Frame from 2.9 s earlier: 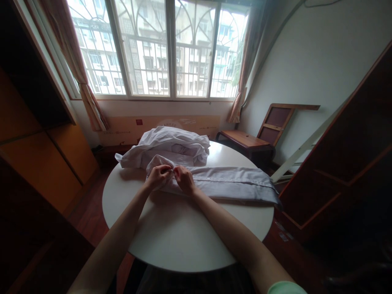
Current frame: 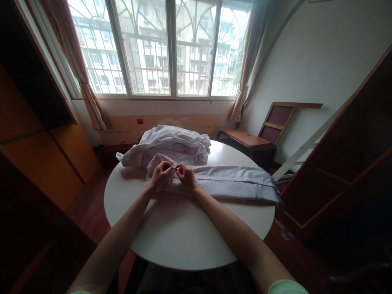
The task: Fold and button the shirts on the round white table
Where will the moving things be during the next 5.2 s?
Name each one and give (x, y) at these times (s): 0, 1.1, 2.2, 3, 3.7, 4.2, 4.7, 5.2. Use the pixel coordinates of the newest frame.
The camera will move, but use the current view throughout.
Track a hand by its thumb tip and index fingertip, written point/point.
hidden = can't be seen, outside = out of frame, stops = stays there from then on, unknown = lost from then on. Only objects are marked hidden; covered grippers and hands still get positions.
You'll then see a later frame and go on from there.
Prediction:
left hand: (172, 168)/(172, 168) (175, 173)/(179, 173) (178, 175)/(179, 173) (175, 175)/(176, 176) stops
right hand: (177, 170)/(175, 169) (189, 164)/(187, 165) (182, 173)/(180, 174) (180, 176)/(180, 176) stops

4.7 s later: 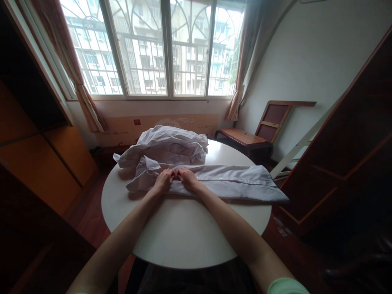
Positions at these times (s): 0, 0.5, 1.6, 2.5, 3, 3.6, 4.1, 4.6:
pale grey button-up shirt: (205, 180) (204, 181) (205, 181) (205, 181) (199, 184) (186, 185) stops
left hand: (174, 176)/(175, 177) (174, 176)/(174, 176) (176, 176)/(176, 177) (172, 172)/(173, 174) (174, 177)/(176, 176) (165, 174)/(166, 175) (178, 179)/(180, 180) (178, 179)/(179, 180)
right hand: (177, 175)/(176, 177) (176, 175)/(176, 177) (179, 174)/(178, 175) (191, 172)/(188, 172) (182, 175)/(177, 176) (176, 181)/(179, 179) (179, 180)/(181, 181) (182, 182)/(182, 181)

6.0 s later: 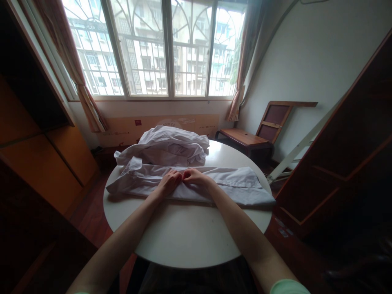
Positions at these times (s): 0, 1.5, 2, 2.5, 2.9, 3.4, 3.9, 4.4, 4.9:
pale grey button-up shirt: (187, 187) (187, 187) (187, 188) (186, 187) (186, 187) (187, 186) (183, 187) (178, 187) (172, 185)
left hand: (181, 178)/(182, 181) (180, 180)/(181, 182) (182, 180)/(181, 181) (182, 180)/(181, 181) (180, 179)/(181, 180) (180, 179)/(181, 179) (179, 184)/(180, 184) (175, 180)/(178, 179) (191, 186)/(192, 186)
right hand: (184, 182)/(184, 181) (183, 182)/(183, 183) (182, 181)/(182, 182) (183, 181)/(183, 182) (184, 180)/(184, 181) (202, 183)/(201, 181) (204, 185)/(204, 184) (199, 183)/(197, 184) (195, 183)/(195, 185)

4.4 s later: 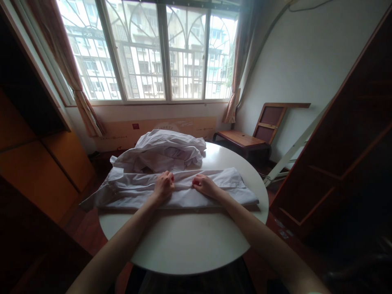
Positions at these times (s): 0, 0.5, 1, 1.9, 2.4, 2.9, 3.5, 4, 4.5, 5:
pale grey button-up shirt: (174, 190) (168, 189) (168, 189) (167, 189) (167, 189) (166, 188) (163, 189) stops
left hand: (171, 183)/(174, 182) (188, 188)/(188, 189) (188, 188)/(189, 190) (188, 185)/(188, 186) (188, 182)/(188, 183) (188, 185)/(187, 184) (210, 186)/(206, 186) (207, 183)/(206, 187) stops
right hand: (195, 185)/(194, 187) (191, 186)/(192, 188) (190, 187)/(190, 189) (190, 185)/(190, 187) (205, 184)/(206, 185) (211, 186)/(210, 187) (208, 185)/(209, 187) stops

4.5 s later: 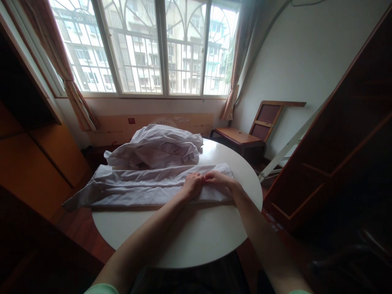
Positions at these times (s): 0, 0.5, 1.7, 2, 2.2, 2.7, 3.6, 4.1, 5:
left hand: (205, 181)/(204, 182) (203, 179)/(202, 181) (190, 176)/(194, 174) (151, 167)/(153, 168) (124, 172)/(129, 170) (125, 174)/(129, 176) (129, 171)/(130, 170) (136, 176)/(134, 172) (134, 176)/(134, 175)
right hand: (202, 182)/(205, 185) (202, 181)/(204, 183) (229, 159)/(226, 159) (230, 160)/(229, 159) (233, 163)/(233, 161) (219, 163)/(218, 161) (210, 183)/(210, 183) (213, 179)/(212, 179) (211, 179)/(212, 180)

